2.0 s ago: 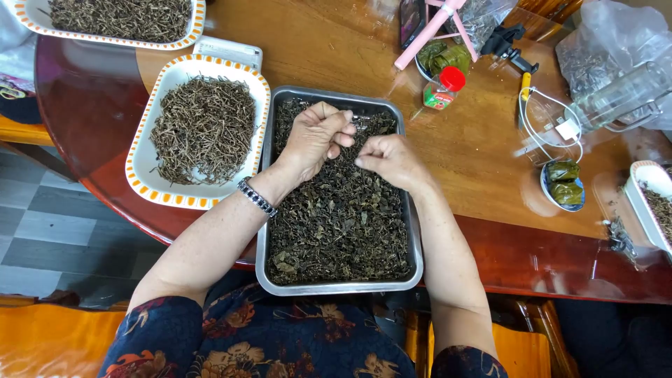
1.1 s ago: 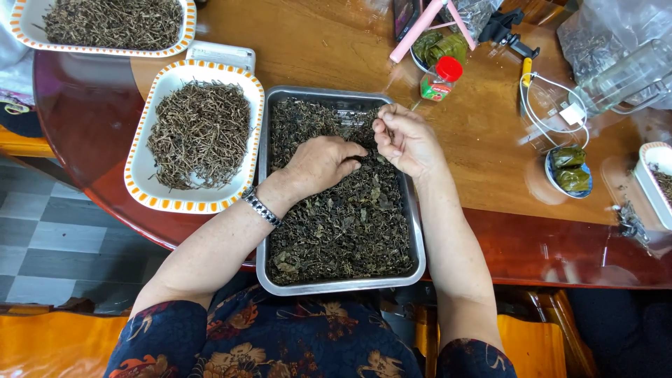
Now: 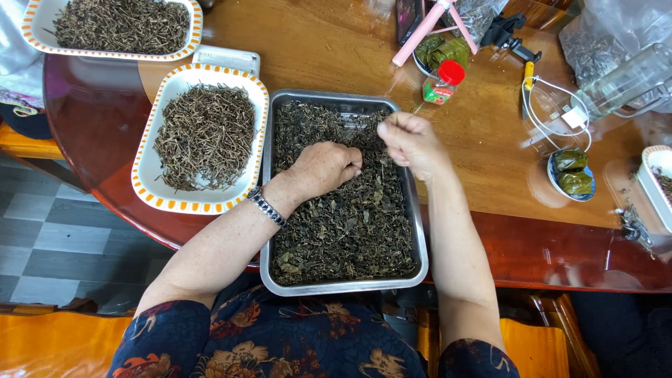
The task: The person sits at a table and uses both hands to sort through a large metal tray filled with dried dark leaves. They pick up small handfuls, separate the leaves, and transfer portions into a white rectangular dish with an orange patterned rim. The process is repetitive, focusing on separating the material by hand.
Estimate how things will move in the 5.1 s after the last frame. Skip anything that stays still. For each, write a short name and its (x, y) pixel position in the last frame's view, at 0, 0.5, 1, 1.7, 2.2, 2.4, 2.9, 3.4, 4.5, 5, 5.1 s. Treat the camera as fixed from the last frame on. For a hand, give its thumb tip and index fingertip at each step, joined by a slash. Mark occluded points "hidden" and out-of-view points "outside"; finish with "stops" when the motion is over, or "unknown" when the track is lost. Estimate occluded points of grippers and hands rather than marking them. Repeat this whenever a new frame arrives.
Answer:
left hand: (358, 169)/(354, 169) (357, 160)/(354, 162) (345, 138)/(351, 150) (335, 118)/(340, 115) (351, 144)/(353, 139) (340, 156)/(343, 155) (346, 154)/(349, 154) (356, 140)/(360, 139) (345, 156)/(346, 152) (291, 226)/(296, 227) (289, 224)/(295, 225)
right hand: (381, 122)/(385, 136) (375, 172)/(380, 170) (387, 124)/(387, 129) (360, 150)/(359, 148) (379, 117)/(379, 129) (384, 118)/(388, 124) (378, 125)/(379, 122) (361, 144)/(361, 144) (362, 165)/(356, 156) (360, 164)/(353, 151) (360, 164)/(353, 152)

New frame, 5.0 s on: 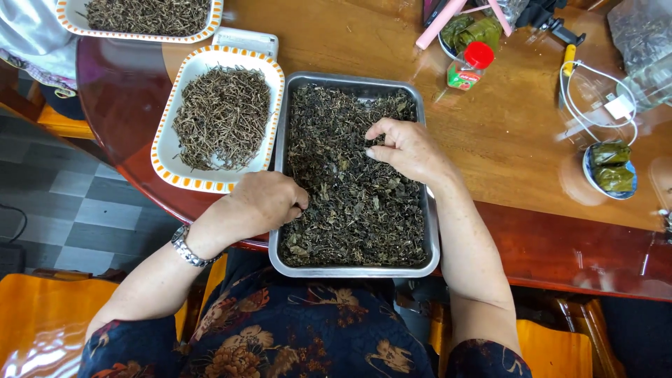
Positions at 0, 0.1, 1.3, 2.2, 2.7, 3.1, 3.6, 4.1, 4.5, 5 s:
left hand: (299, 209)/(304, 211) (298, 208)/(304, 209) (358, 134)/(364, 131) (340, 154)/(339, 155) (339, 125)/(346, 126) (339, 115)/(346, 113) (334, 144)/(335, 142) (341, 146)/(341, 142) (353, 145)/(343, 145) (338, 116)/(343, 130)
right hand: (373, 150)/(366, 136) (372, 150)/(366, 137) (385, 134)/(381, 126) (357, 148)/(353, 150) (390, 116)/(386, 115) (384, 143)/(376, 147) (373, 143)/(372, 146) (376, 131)/(373, 129) (366, 144)/(365, 142) (371, 145)/(370, 146)

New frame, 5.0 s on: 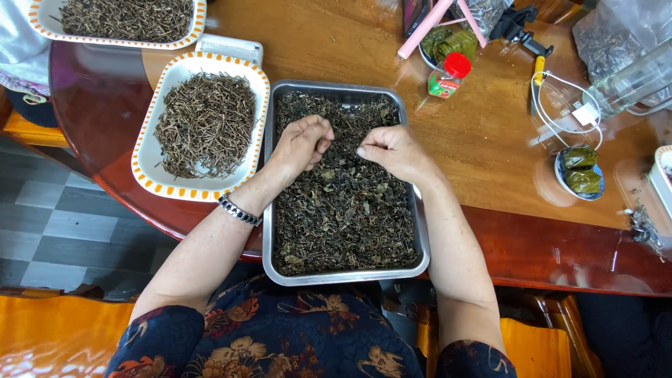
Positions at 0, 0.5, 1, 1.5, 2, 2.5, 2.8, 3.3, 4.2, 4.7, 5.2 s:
left hand: (326, 123)/(331, 136) (326, 140)/(332, 136) (339, 133)/(346, 144) (338, 147)/(339, 148) (347, 150)/(347, 154) (347, 157)/(351, 154) (343, 153)/(347, 152) (321, 128)/(329, 132) (333, 136)/(336, 141) (319, 173)/(327, 174) (327, 163)/(334, 168)
right hand: (358, 151)/(357, 152) (371, 155)/(366, 145) (356, 162)/(352, 164) (350, 192)/(347, 183) (355, 160)/(354, 162) (357, 141)/(355, 152) (345, 158)/(347, 156) (362, 153)/(369, 155) (369, 152)/(370, 158) (382, 131)/(371, 121) (400, 111)/(388, 113)

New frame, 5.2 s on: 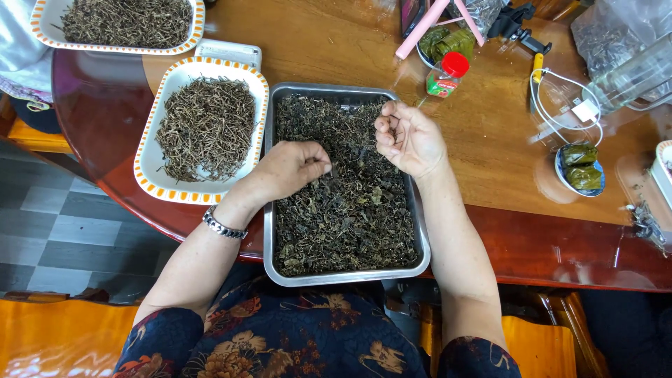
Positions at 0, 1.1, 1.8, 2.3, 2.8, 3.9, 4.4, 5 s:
small bunch of brown tea stems: hidden hidden (304, 160) (301, 152) (301, 155) (324, 153) (347, 159) (297, 134)
left hand: (324, 162)/(331, 166) (338, 144)/(337, 165) (313, 123)/(321, 143) (305, 125)/(322, 134) (307, 122)/(320, 138) (320, 120)/(338, 125) (337, 132)/(356, 141) (292, 96)/(314, 98)
right hand: (397, 108)/(384, 111) (334, 159)/(334, 154) (350, 145)/(351, 153) (374, 114)/(380, 135) (358, 159)/(354, 154) (392, 84)/(372, 98) (401, 124)/(347, 98) (368, 194)/(389, 99)

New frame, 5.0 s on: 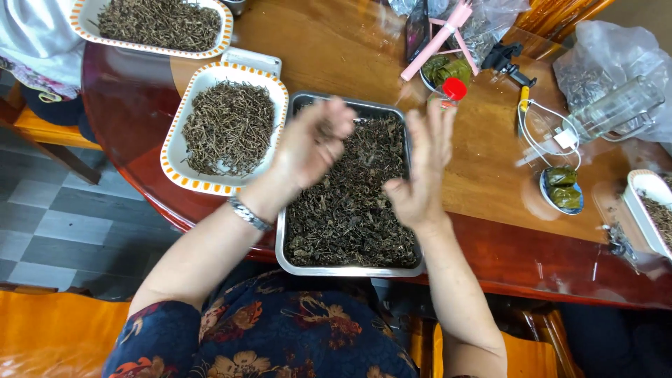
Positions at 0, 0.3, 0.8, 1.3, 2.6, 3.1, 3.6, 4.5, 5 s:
left hand: (321, 103)/(340, 106) (255, 59)/(262, 61) (326, 124)/(328, 115) (349, 146)/(344, 136) (370, 177)/(380, 178) (306, 147)/(310, 149) (326, 164)/(336, 168) (315, 153)/(329, 117) (318, 149)/(328, 117)
right hand: (390, 188)/(410, 110) (447, 145)/(442, 125) (403, 164)/(413, 141) (405, 169)/(417, 147) (408, 167)/(417, 148) (417, 166)/(424, 148) (384, 184)/(374, 172) (367, 130)/(364, 125) (371, 138)/(358, 140)

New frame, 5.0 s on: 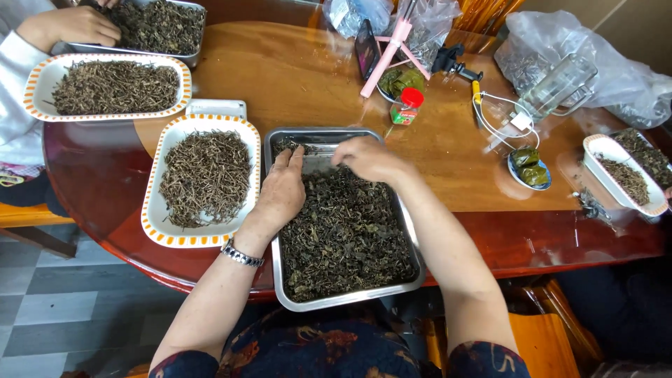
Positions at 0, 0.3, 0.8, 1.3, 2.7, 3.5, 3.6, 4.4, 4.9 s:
handful of dried dark leaves: hidden (342, 181) (339, 178) (353, 193) hidden hidden hidden hidden hidden
left hand: (295, 181)/(299, 148) (320, 185)/(315, 158) (345, 196)/(338, 169) (345, 198)/(358, 177) (279, 170)/(282, 160) (327, 188)/(333, 182) (337, 189)/(341, 184) (332, 179)/(334, 177) (330, 169)/(334, 166)
right hand: (344, 160)/(332, 165) (366, 212)/(370, 170) (339, 203)/(337, 170) (368, 191)/(359, 178) (362, 221)/(359, 217) (383, 244)/(381, 234) (383, 243)/(382, 235) (375, 216)/(368, 217) (362, 206)/(361, 205)

